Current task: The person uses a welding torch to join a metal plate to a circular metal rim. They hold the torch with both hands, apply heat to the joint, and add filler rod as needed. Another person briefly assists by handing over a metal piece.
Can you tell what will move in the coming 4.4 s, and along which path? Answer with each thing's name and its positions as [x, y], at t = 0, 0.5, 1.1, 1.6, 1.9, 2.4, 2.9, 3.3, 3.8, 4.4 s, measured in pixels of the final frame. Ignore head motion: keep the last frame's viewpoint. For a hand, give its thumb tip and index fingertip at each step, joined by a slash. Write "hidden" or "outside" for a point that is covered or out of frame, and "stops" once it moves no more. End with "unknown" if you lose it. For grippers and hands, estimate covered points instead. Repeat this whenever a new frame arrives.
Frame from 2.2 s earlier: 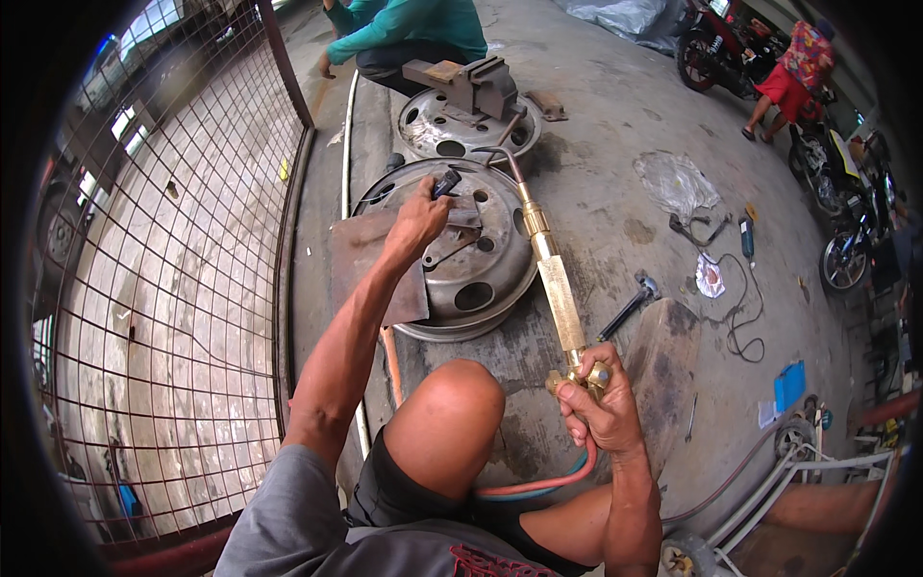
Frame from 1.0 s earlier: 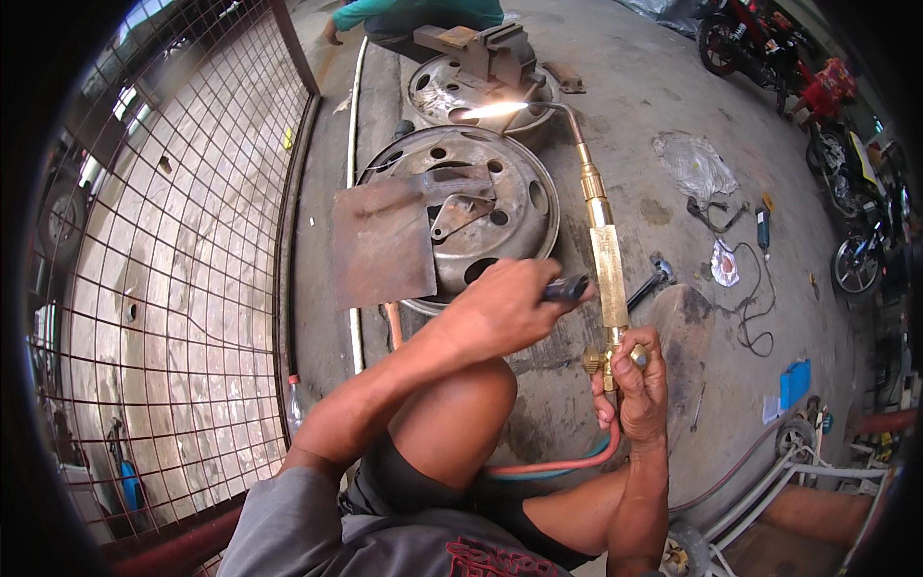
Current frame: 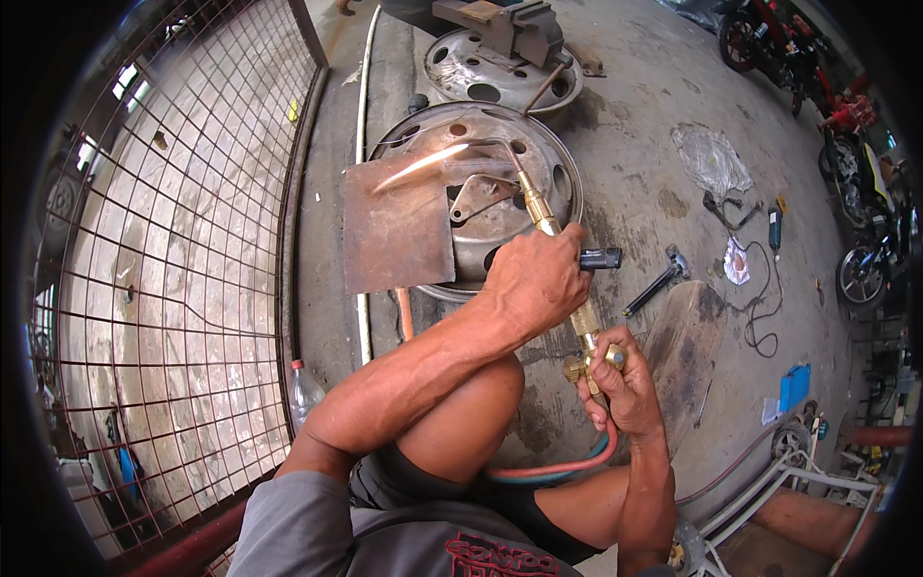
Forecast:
brass gas torch: [565, 268] [550, 282] [541, 283] stops
black lighter: [597, 260] [575, 253] stops
left hand: [576, 274]/[564, 253] [566, 274]/[548, 266] [558, 276]/[537, 271] [557, 278]/[538, 271] [560, 270]/[532, 267] [557, 269]/[534, 265] [558, 270]/[535, 266] [558, 268]/[535, 262] [559, 272]/[535, 269] [559, 274]/[534, 273]
right hand: [586, 366]/[598, 355] [563, 359]/[572, 363] [550, 362]/[560, 360] [558, 362]/[585, 334] [557, 359]/[579, 340] stops

